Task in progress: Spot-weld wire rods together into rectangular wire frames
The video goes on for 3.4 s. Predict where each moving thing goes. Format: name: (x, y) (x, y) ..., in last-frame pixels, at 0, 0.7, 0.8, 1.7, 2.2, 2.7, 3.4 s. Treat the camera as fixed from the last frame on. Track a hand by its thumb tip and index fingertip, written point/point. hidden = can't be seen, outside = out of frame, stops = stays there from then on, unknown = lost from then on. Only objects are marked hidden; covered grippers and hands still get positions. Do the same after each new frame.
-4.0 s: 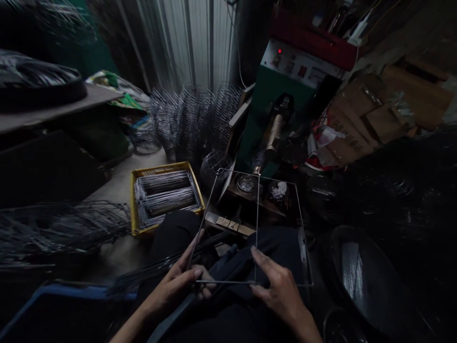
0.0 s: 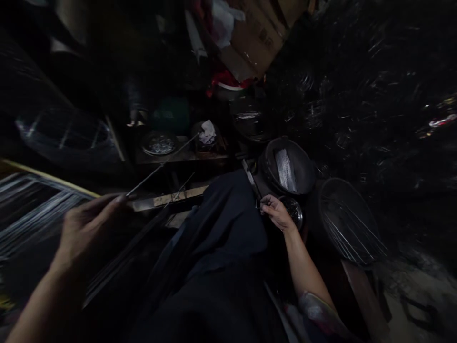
rectangular wire frame: (161, 170) (144, 171) (138, 166) (145, 160) (111, 154) (107, 147) (109, 144)
small metal piece: (263, 203) (241, 207) (239, 206) (194, 173) (129, 155) (129, 148) (128, 136)
left hand: (127, 201)/(127, 198) (112, 190)/(128, 192) (107, 189)/(123, 191) (114, 188)/(125, 190) (88, 199)/(101, 193) (89, 189)/(102, 182) (95, 176)/(107, 171)
right hand: (262, 207)/(261, 202) (235, 210)/(238, 210) (233, 210)/(237, 211) (195, 166)/(201, 171) (125, 148)/(136, 157) (123, 142)/(137, 150) (123, 132)/(137, 139)

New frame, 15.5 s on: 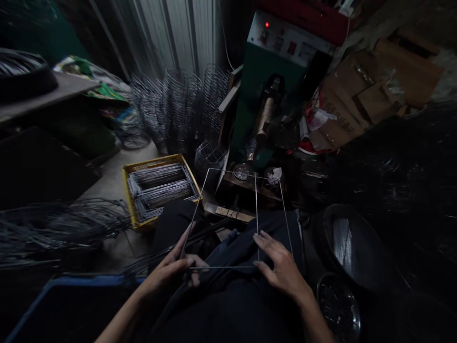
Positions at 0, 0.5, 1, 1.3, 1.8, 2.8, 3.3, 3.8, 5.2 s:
rectangular wire frame: (241, 217) (247, 219) (248, 216) (249, 213) (250, 212) (250, 193) (250, 142) (248, 135) hidden
straight wire rod: (257, 217) (251, 217) (251, 216) (251, 213) (252, 210) (253, 192) (252, 141) (250, 134) hidden
left hand: (195, 259)/(192, 229) (201, 260)/(201, 229) (201, 259)/(202, 226) (202, 256)/(204, 225) (202, 251)/(205, 221) (211, 229)/(210, 202) (219, 162)/(221, 149) (219, 154)/(220, 143) unknown
right hand: (259, 261)/(253, 238) (252, 263)/(247, 239) (251, 266)/(245, 240) (252, 265)/(247, 238) (255, 260)/(247, 235) (253, 233)/(250, 214) (258, 169)/(260, 159) (257, 160)/(259, 155) (334, 248)/(330, 246)

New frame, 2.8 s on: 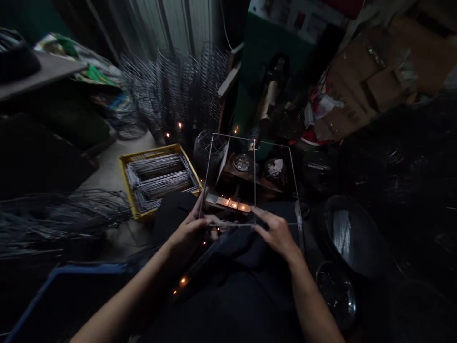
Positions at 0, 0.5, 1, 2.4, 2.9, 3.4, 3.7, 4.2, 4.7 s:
rectangular wire frame: (251, 184) (251, 131) (249, 123) hidden hidden hidden (255, 180) (253, 181) (242, 183)
straight wire rod: (255, 183) (253, 130) (251, 122) hidden hidden hidden hidden hidden hidden
small metal piece: hidden hidden hidden hidden hidden (337, 259) (300, 218) (299, 230) (296, 228)
left hand: (211, 221)/(210, 193) (219, 152)/(221, 138) (219, 143)/(219, 132) unknown
right hand: (255, 225)/(251, 206) (260, 160)/(262, 149) (259, 151)/(261, 145) (335, 239)/(330, 237) (335, 275)/(334, 276) (340, 256)/(339, 258) (304, 221)/(302, 218) (298, 228)/(295, 227) (298, 226)/(296, 226)

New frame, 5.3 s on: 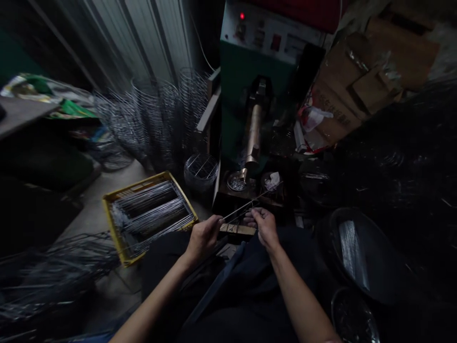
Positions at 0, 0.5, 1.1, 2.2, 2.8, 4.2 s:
rectangular wire frame: (243, 207) (238, 200) (236, 195) (232, 194) (236, 188) hidden
small metal piece: (253, 211) (246, 199) (246, 194) (245, 189) (251, 185) hidden
left hand: (222, 222)/(222, 227) (219, 218)/(221, 221) (218, 216)/(221, 215) (219, 213)/(221, 213) (225, 200)/(227, 203) (112, 239)/(113, 238)
right hand: (252, 209)/(252, 211) (246, 196)/(247, 202) (245, 192)/(248, 197) (245, 188)/(247, 192) (252, 182)/(254, 188) (220, 265)/(225, 265)

